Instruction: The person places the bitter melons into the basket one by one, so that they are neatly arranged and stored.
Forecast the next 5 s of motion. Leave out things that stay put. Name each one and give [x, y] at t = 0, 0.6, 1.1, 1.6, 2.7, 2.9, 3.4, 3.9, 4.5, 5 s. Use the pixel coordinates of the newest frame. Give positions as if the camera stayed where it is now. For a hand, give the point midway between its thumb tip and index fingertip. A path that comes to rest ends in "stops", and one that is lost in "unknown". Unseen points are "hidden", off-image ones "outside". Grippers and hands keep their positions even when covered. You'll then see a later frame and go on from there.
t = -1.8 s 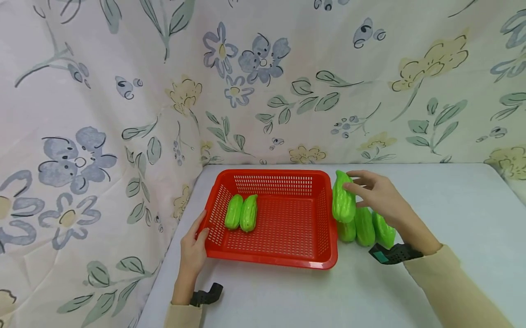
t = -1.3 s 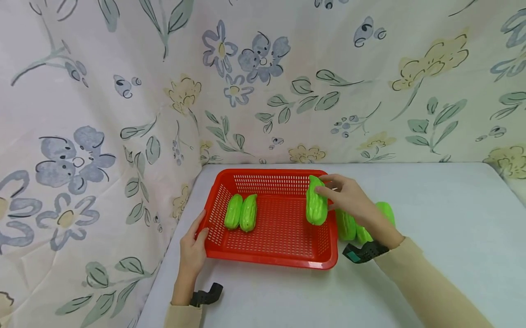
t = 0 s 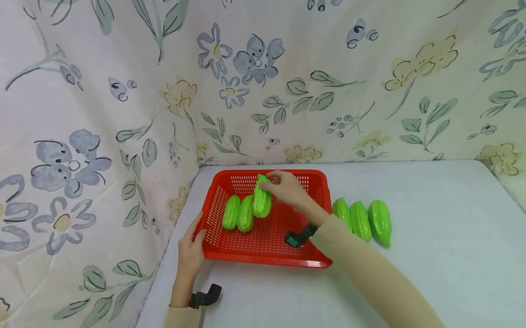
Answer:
green bitter melon: [262, 197] [261, 209] [261, 214] stops
right hand: [260, 182] [259, 194] [258, 204] [258, 204] [250, 193] [252, 194] [263, 191] [290, 188] [343, 179] [381, 174]

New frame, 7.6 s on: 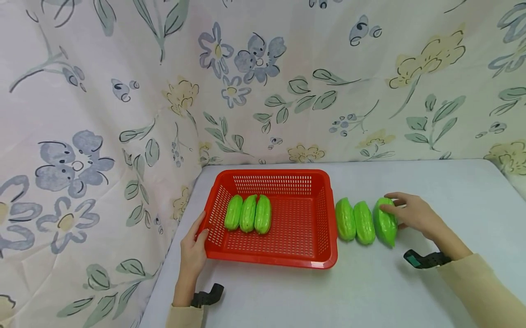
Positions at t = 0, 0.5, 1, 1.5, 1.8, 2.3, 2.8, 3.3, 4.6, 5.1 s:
green bitter melon: [385, 220] [399, 203] [406, 197] [402, 196] [382, 195] [349, 195] [313, 194] [287, 197] [276, 209] [278, 215]
right hand: [384, 203] [400, 186] [408, 177] [403, 176] [385, 174] [349, 175] [312, 176] [284, 179] [273, 195] [275, 203]

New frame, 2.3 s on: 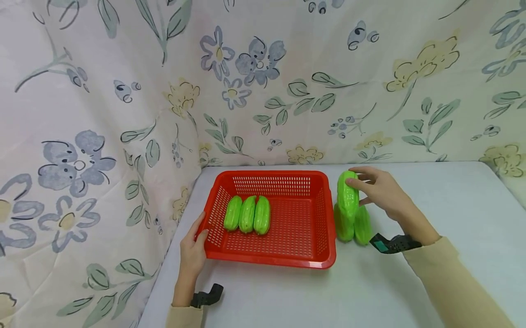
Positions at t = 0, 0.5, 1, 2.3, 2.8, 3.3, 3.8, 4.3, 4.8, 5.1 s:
green bitter melon: [348, 195] [312, 195] [286, 197] [275, 209] [278, 216] stops
right hand: [348, 176] [311, 177] [284, 180] [272, 196] [274, 204] [274, 203] [274, 201] [267, 187] [268, 186] [281, 184]

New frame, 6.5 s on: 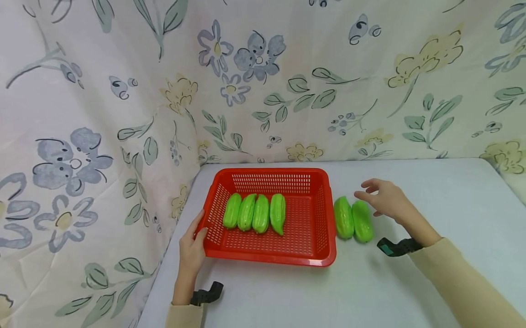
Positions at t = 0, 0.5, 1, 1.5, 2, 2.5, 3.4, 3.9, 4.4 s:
green bitter melon: [362, 221] [362, 222] [362, 222] [367, 213] [373, 203] [374, 195] [306, 193] [295, 198] [292, 211]
right hand: [359, 192] [355, 206] [355, 208] [361, 198] [367, 187] [369, 178] [300, 177] [289, 183] [287, 197]

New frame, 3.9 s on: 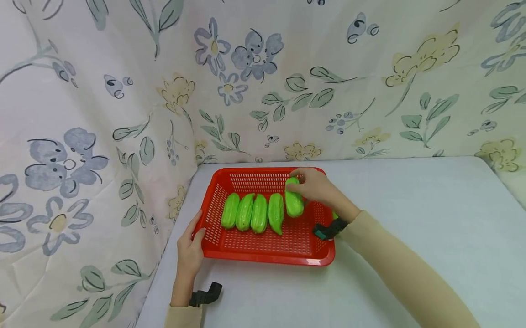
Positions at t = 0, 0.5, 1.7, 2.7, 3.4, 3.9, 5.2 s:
green bitter melon: [293, 198] [291, 210] stops
right hand: [287, 183] [285, 196] [286, 193] [297, 186] [344, 185] [345, 193] [336, 206]

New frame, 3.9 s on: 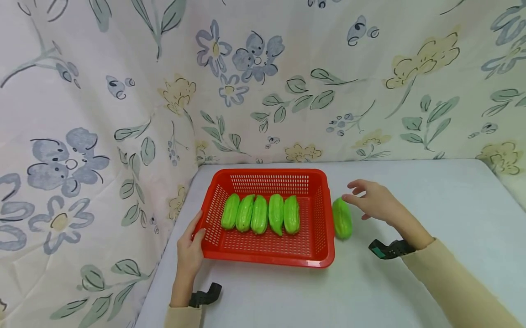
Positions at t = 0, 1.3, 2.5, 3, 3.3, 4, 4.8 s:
green bitter melon: [342, 219] [341, 211] [346, 183] [314, 181] [295, 185] [300, 203] [302, 208]
right hand: [345, 194] [336, 207] [348, 178] [316, 176] [299, 177] [298, 198] [300, 204]

